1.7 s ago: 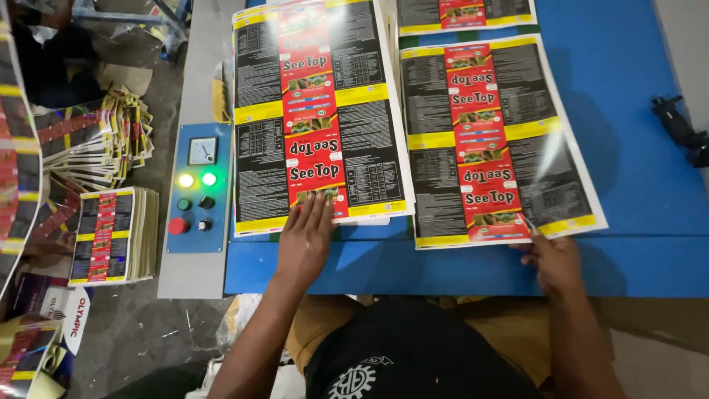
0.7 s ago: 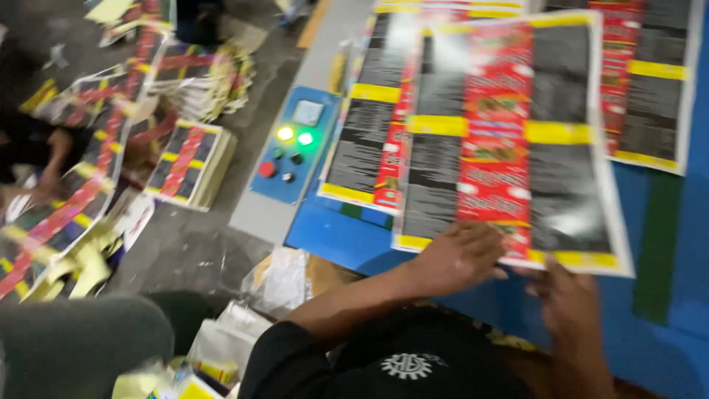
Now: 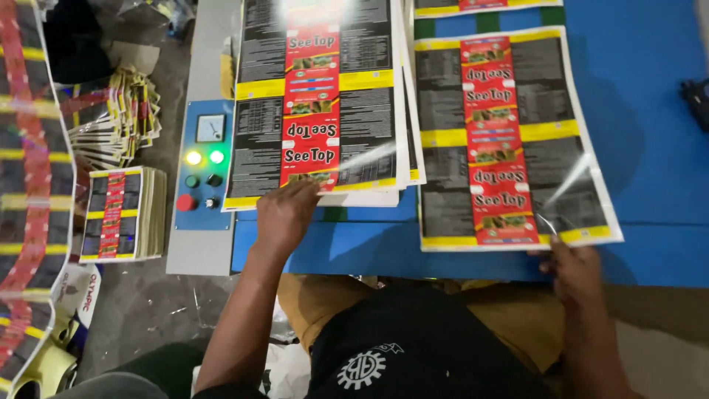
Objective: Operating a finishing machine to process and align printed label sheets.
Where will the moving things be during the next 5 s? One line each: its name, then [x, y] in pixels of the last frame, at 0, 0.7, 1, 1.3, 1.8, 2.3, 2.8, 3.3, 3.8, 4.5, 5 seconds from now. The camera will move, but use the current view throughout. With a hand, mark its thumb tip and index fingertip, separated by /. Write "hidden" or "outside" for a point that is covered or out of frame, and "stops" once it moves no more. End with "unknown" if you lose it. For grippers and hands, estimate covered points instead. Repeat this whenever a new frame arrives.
printed SeeTop label sheet: [502, 136] [482, 31] [482, 31] [482, 31] [482, 31] hidden hidden hidden hidden hidden hidden
printed SeeTop label sheet: [315, 86] [309, 89] [387, 119] [481, 122] [494, 125] [476, 52] [476, 52] [476, 52] hidden hidden hidden
printed SeeTop label sheet: hidden hidden [263, 100] [263, 100] [307, 89] [307, 92] [386, 128] [512, 155] [496, 101] [491, 6] [491, 6]
printed SeeTop label sheet: hidden hidden hidden hidden hidden [362, 153] [362, 153] [308, 99] [306, 99] [381, 126] [512, 144]
printed SeeTop label sheet: hidden hidden hidden hidden hidden hidden hidden hidden hidden [261, 110] [308, 91]
left hand: [318, 197]/[317, 186] [319, 206]/[322, 191] [413, 240]/[418, 219] [354, 218]/[343, 185] [317, 200]/[320, 189] [296, 188]/[295, 174] [412, 245]/[411, 223] [323, 206]/[328, 188] [317, 211]/[323, 194] [420, 248]/[426, 225] [325, 208]/[326, 190]
right hand: [554, 237]/[547, 234] [500, 182]/[498, 172] [465, 220]/[457, 214] [548, 233]/[542, 228] [543, 223]/[539, 216] [521, 183]/[521, 173] [488, 225]/[483, 227] [579, 269]/[580, 265] [547, 184]/[549, 178] [453, 235]/[445, 225] [583, 250]/[577, 244]

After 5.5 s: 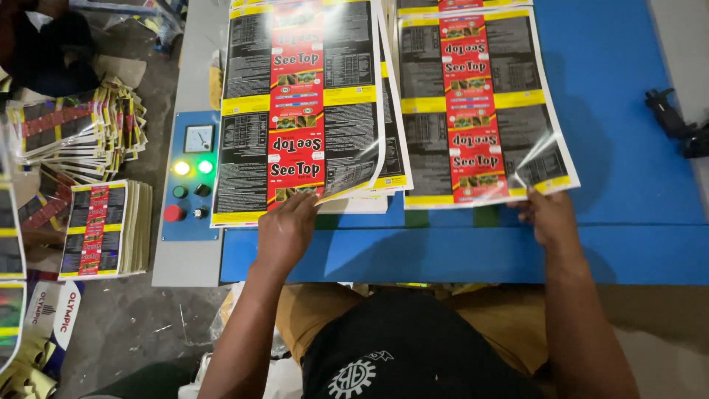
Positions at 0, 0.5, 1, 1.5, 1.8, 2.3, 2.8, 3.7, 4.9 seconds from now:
printed SeeTop label sheet: [476, 105] [463, 15] [463, 15] [463, 15] [463, 15] hidden hidden hidden hidden
printed SeeTop label sheet: [299, 102] [346, 130] [464, 141] [489, 144] [475, 106] [479, 55] [479, 55] hidden hidden
printed SeeTop label sheet: hidden [246, 123] [246, 123] [312, 96] [313, 96] [368, 126] [487, 146] [470, 94] [466, 32]
printed SeeTop label sheet: hidden hidden hidden hidden hidden [256, 120] [256, 120] [311, 99] [494, 161]
printed SeeTop label sheet: hidden hidden hidden hidden hidden hidden hidden [372, 182] [312, 94]
left hand: [313, 208]/[314, 196] [398, 235]/[400, 217] [339, 221]/[317, 183] [302, 196]/[303, 190] [298, 194]/[300, 185] [397, 246]/[400, 226] [338, 218]/[317, 185] [311, 201]/[314, 188] [316, 195]/[316, 185]
right hand: [531, 189]/[525, 185] [450, 232]/[444, 215] [552, 244]/[547, 238] [553, 243]/[549, 235] [528, 189]/[523, 184] [450, 242]/[444, 219] [561, 252]/[556, 242] [512, 187]/[514, 179] [552, 261]/[548, 254]

